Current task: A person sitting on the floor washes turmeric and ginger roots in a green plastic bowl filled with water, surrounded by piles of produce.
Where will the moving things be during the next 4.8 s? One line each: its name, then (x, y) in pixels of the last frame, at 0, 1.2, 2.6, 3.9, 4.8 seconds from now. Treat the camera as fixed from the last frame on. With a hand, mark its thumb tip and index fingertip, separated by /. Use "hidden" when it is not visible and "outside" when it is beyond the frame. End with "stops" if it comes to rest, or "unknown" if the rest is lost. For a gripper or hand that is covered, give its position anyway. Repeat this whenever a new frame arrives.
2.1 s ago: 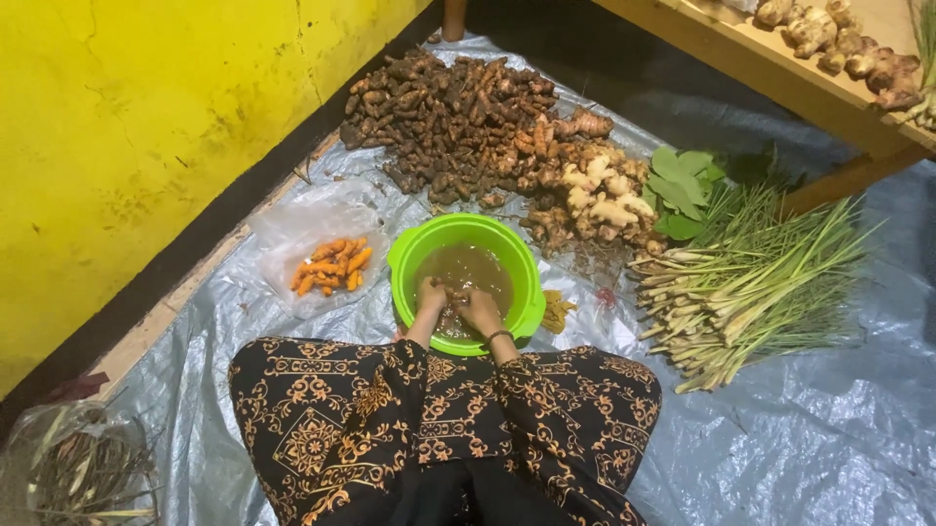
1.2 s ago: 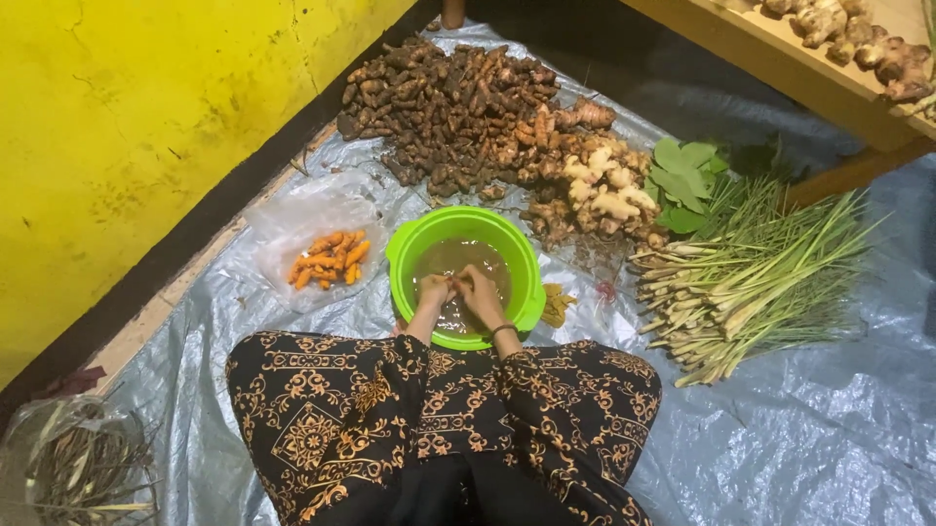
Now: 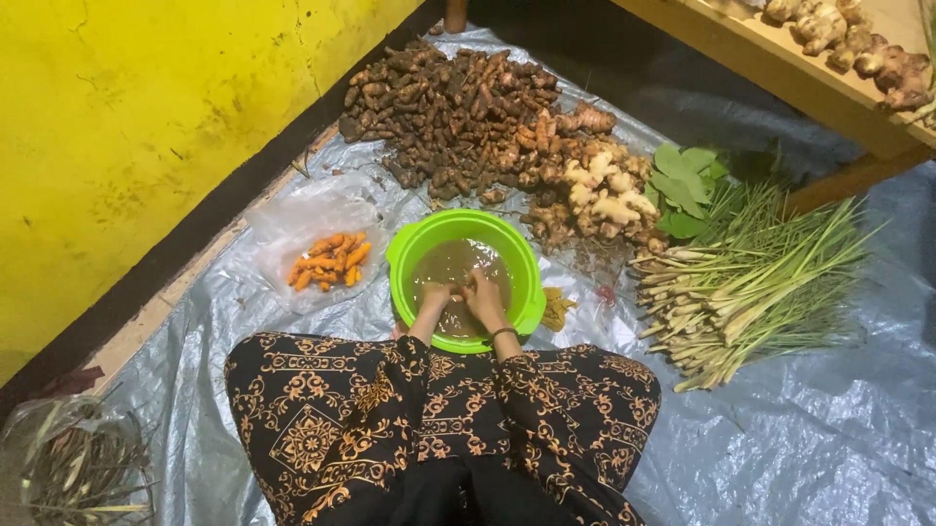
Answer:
bunch of wet turmeric roots: (456, 294) (460, 296) (454, 275) hidden (473, 325)
left hand: (459, 286)/(453, 291) (449, 286)/(454, 293) (455, 274)/(452, 279) (435, 269)/(441, 262) (460, 297)/(455, 291)
right hand: (460, 288)/(464, 281) (464, 297)/(467, 295) (483, 278)/(484, 272) (475, 261)/(485, 252) (488, 276)/(485, 263)

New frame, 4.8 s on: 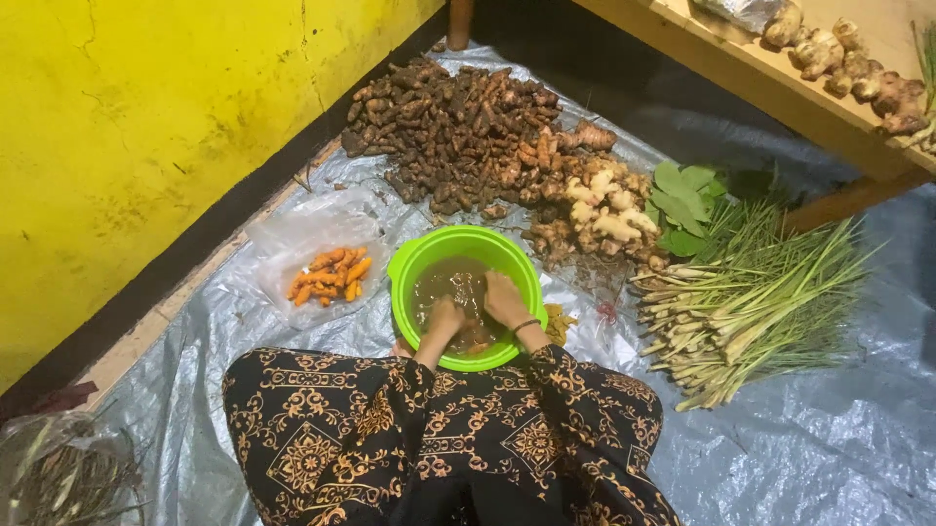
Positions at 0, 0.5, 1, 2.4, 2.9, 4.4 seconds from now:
bunch of wet turmeric roots: (474, 338) (462, 336) (464, 305) (463, 305) (470, 302) (464, 306)
left hand: (461, 310)/(456, 304) (468, 316)/(462, 324) (450, 283)/(454, 298) (449, 305)/(454, 300) (462, 302)/(466, 295) (438, 284)/(449, 292)
right hand: (489, 289)/(486, 276) (452, 307)/(469, 307) (476, 291)/(481, 297) (481, 292)/(479, 280) (483, 289)/(481, 288) (482, 285)/(480, 290)

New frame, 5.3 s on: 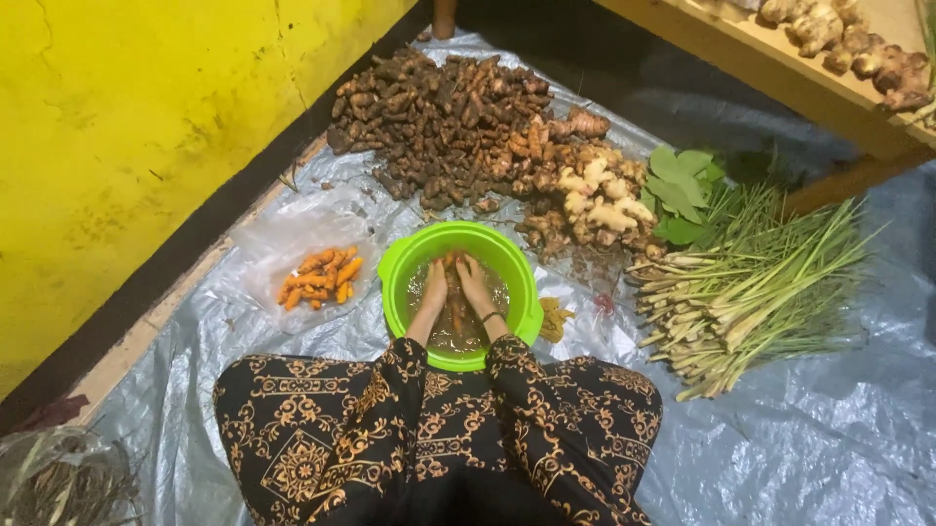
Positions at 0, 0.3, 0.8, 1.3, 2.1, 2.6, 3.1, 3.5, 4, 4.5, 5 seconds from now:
bunch of wet turmeric roots: (453, 286) (455, 272) (451, 301) (457, 326) (457, 279) (440, 277) (424, 275) (461, 327) (459, 322) (457, 282) (460, 282)
left hand: (442, 260)/(441, 261) (447, 276)/(452, 284) (437, 287)/(437, 274) (463, 298)/(448, 290) (433, 264)/(440, 265) (434, 265)/(428, 259) (426, 270)/(428, 266) (436, 283)/(428, 284) (458, 306)/(453, 313) (451, 268)/(440, 271) (434, 266)/(440, 270)
right hand: (454, 256)/(461, 256) (449, 273)/(454, 275) (459, 290)/(462, 273) (454, 300)/(472, 293) (473, 262)/(470, 267) (479, 266)/(491, 260) (412, 316)/(415, 289) (464, 272)/(466, 262) (454, 291)/(467, 293) (458, 268)/(459, 270) (476, 263)/(469, 264)

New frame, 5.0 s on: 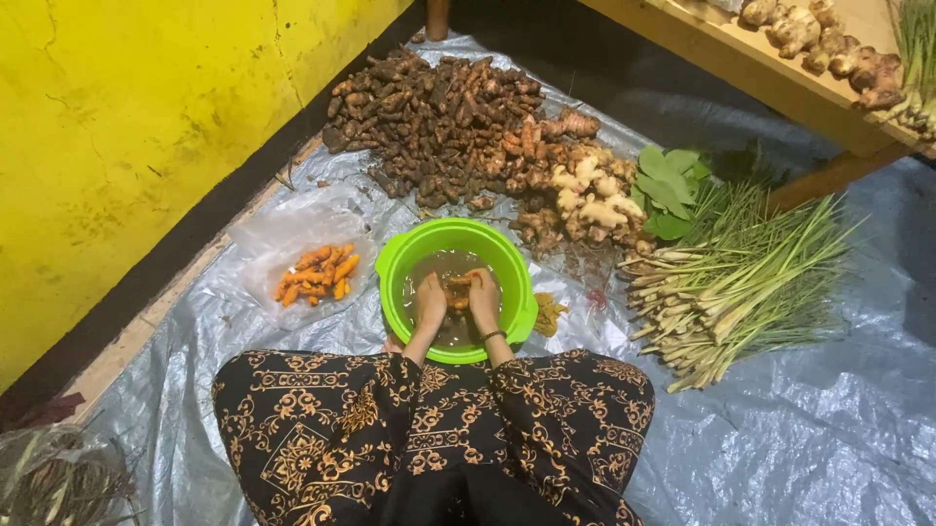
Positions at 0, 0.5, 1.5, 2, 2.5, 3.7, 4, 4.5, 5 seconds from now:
bunch of wet turmeric roots: (458, 291) (459, 280) (441, 278) (437, 270) (443, 278) (448, 287) (451, 293) stops
left hand: (433, 275)/(437, 279) (433, 271)/(448, 279) (422, 265)/(453, 279) (443, 276)/(445, 258) (437, 279)/(418, 252) (437, 274)/(441, 276) (442, 292)/(445, 293) stops
right hand: (474, 272)/(466, 273) (481, 272)/(474, 271) (480, 274)/(472, 276) (481, 273)/(472, 274) (447, 278)/(451, 269) (450, 280)/(453, 274) (450, 295)/(453, 292) (445, 305)/(442, 299) (451, 306)/(449, 294)

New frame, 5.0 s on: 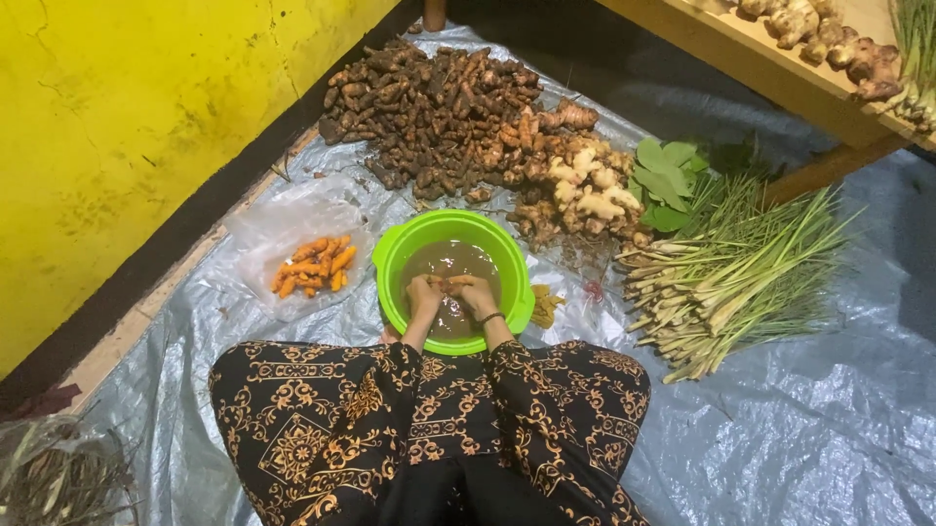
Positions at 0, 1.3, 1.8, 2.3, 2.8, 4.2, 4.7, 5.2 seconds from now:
bunch of wet turmeric roots: (450, 283) (449, 287) (448, 296) (451, 299) hidden (443, 313) (449, 282) (444, 275)
left hand: (435, 283)/(440, 283) (439, 282)/(438, 289) (444, 285)/(425, 271) (436, 269)/(441, 279) (426, 250)/(421, 252) (440, 280)/(420, 280) (445, 273)/(432, 285) (434, 268)/(431, 280)
right hand: (451, 295)/(448, 282) (454, 283)/(453, 288) (450, 285)/(464, 284) (458, 268)/(458, 277) (474, 254)/(482, 255) (449, 291)/(464, 289) (447, 277)/(451, 279) (469, 280)/(464, 276)

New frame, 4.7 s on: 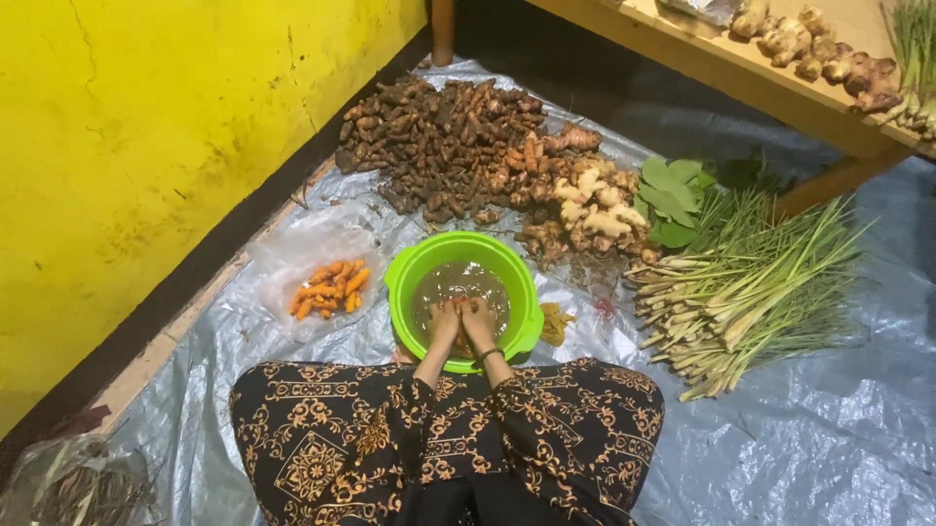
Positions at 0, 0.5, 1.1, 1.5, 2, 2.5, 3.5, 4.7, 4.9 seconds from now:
bunch of wet turmeric roots: (459, 305) (453, 299) (468, 308) (452, 305) (460, 315) (461, 307) (437, 306) (455, 309) (458, 301)
left hand: (454, 297)/(441, 309) (443, 292)/(440, 304) (438, 288)/(447, 298) (436, 293)/(441, 282) (460, 308)/(443, 310) (445, 297)/(447, 303) (429, 281)/(436, 301) (461, 312)/(454, 327) (456, 300)/(455, 310)
right hand: (457, 301)/(461, 303) (478, 304)/(473, 300) (478, 296)/(466, 303) (495, 286)/(490, 301) (455, 304)/(479, 303) (460, 300)/(459, 300) (434, 298)/(440, 283) (458, 308)/(465, 311) (451, 299)/(456, 293)

